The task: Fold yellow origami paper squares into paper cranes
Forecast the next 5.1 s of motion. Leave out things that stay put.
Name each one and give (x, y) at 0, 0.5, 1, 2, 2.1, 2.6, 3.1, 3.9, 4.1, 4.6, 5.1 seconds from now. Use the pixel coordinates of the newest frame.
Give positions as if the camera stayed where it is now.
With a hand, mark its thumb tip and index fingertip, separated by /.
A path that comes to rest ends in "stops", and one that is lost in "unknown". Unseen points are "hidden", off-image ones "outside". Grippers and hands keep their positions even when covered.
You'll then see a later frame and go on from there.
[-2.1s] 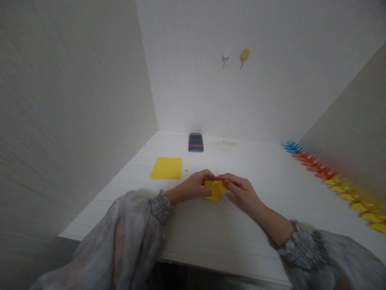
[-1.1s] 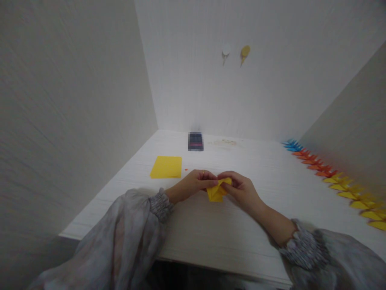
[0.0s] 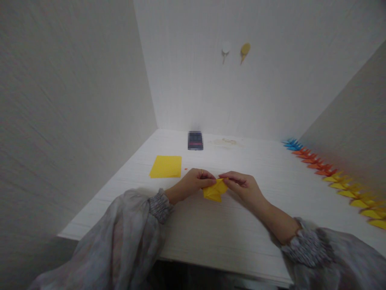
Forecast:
partly folded yellow origami paper: (216, 190) (216, 190) (215, 189) (216, 192) (216, 192) (215, 191) (215, 195) (217, 191) (217, 194) (213, 186) (212, 182)
left hand: (218, 182)/(218, 183) (218, 185)/(218, 184) (217, 183)/(216, 183) (217, 184)/(215, 185) (218, 185)/(216, 185) (216, 183)/(214, 185) (218, 186)/(217, 186) (218, 188)/(216, 182) (220, 192)/(216, 188) (214, 181)/(210, 179) (213, 177)/(211, 176)
right hand: (224, 181)/(218, 178) (229, 176)/(222, 177) (224, 179)/(221, 181) (221, 180)/(220, 186) (222, 178)/(223, 189) (226, 174)/(225, 182) (219, 184)/(220, 188) (224, 179)/(225, 185) (221, 180)/(219, 183) (220, 182)/(217, 182) (219, 183)/(216, 176)

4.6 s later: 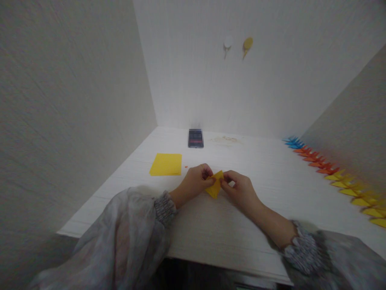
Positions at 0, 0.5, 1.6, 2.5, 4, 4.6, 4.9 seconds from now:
partly folded yellow origami paper: (215, 184) (213, 181) (213, 177) (210, 176) (214, 192) (216, 192) (217, 191)
left hand: (215, 179)/(211, 177) (214, 176)/(212, 175) (215, 170)/(213, 175) (217, 170)/(214, 172) (218, 186)/(216, 191) (222, 188)/(220, 192) (223, 187)/(223, 190)
right hand: (222, 181)/(219, 181) (221, 182)/(217, 175) (218, 182)/(215, 169) (216, 186)/(211, 175) (223, 178)/(218, 180) (227, 170)/(222, 173) (222, 178)/(221, 183)

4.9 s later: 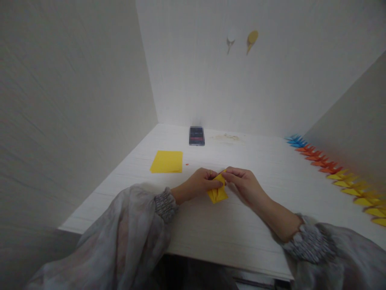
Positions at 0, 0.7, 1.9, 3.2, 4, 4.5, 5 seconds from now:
partly folded yellow origami paper: (218, 188) (218, 190) (218, 192) (217, 191) (217, 190) (215, 179) (215, 175)
left hand: (224, 184)/(224, 187) (224, 191)/(227, 190) (228, 195)/(228, 193) (226, 188)/(226, 191) (227, 191)/(229, 193) (222, 174)/(220, 175) (219, 170)/(217, 169)
right hand: (223, 175)/(222, 180) (226, 170)/(227, 179) (225, 176)/(223, 167) (225, 170)/(228, 178) (229, 167)/(234, 177) (223, 171)/(223, 172) (217, 175)/(217, 177)

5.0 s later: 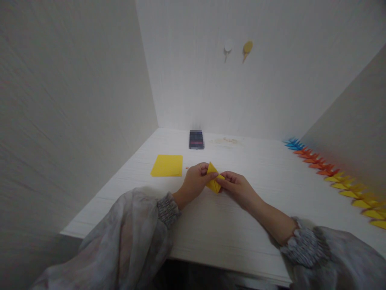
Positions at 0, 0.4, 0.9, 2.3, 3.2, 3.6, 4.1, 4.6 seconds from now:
left hand: (218, 174)/(216, 173) (216, 171)/(214, 171) (216, 170)/(213, 171) (214, 169)/(212, 169) (217, 173)/(214, 167) (216, 170)/(216, 170) (219, 182)/(220, 173) (216, 182)/(213, 168)
right hand: (217, 179)/(216, 181) (216, 183)/(216, 180) (215, 183)/(216, 180) (214, 186)/(213, 180) (216, 187)/(216, 183) (217, 182)/(219, 183) (231, 180)/(225, 177) (226, 186)/(220, 185)

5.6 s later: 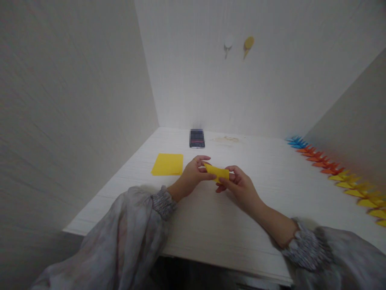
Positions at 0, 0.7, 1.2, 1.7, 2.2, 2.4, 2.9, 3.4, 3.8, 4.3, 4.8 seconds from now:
partly folded yellow origami paper: (218, 173) (214, 169) (213, 169) (213, 170) (215, 186) stops
left hand: (216, 177)/(209, 160) (215, 170)/(207, 156) (215, 170)/(206, 157) (215, 170)/(204, 156) (219, 186)/(213, 170) (219, 187)/(214, 173) (218, 185)/(211, 179) (219, 185)/(211, 179) (215, 189)/(212, 185) (211, 186)/(213, 187) (211, 190)/(214, 191)
right hand: (220, 178)/(225, 173) (222, 183)/(214, 168) (221, 181)/(215, 170) (216, 182)/(217, 187) (218, 184)/(219, 181) (218, 185)/(218, 182) (217, 184)/(217, 180) (216, 186)/(217, 182) (220, 186)/(217, 186) (220, 186)/(215, 188) (222, 191)/(214, 194)

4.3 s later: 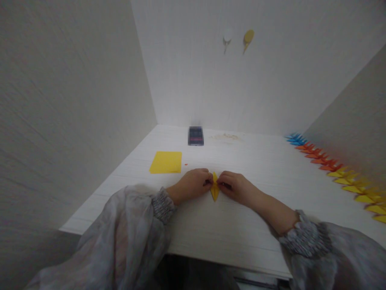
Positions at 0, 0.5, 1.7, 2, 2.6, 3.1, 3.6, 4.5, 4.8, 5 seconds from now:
partly folded yellow origami paper: (215, 186) (215, 185) (214, 186) (212, 185) (212, 184) (213, 184) (213, 185) (215, 171) (216, 171) (213, 174)
left hand: (211, 184)/(213, 186) (211, 188)/(214, 190) (211, 190)/(211, 188) (209, 190)/(208, 190) (209, 187)/(203, 189) (214, 186)/(213, 185) (216, 189)/(214, 187) (220, 175)/(214, 166) (216, 166)/(216, 165) (214, 164)/(216, 169)
right hand: (220, 185)/(215, 187) (223, 189)/(215, 193) (228, 192)/(217, 192) (229, 192)/(217, 187) (222, 189)/(215, 188) (225, 188)/(214, 186) (215, 189)/(213, 185) (217, 165)/(220, 166) (220, 170)/(218, 166) (220, 177)/(218, 171)

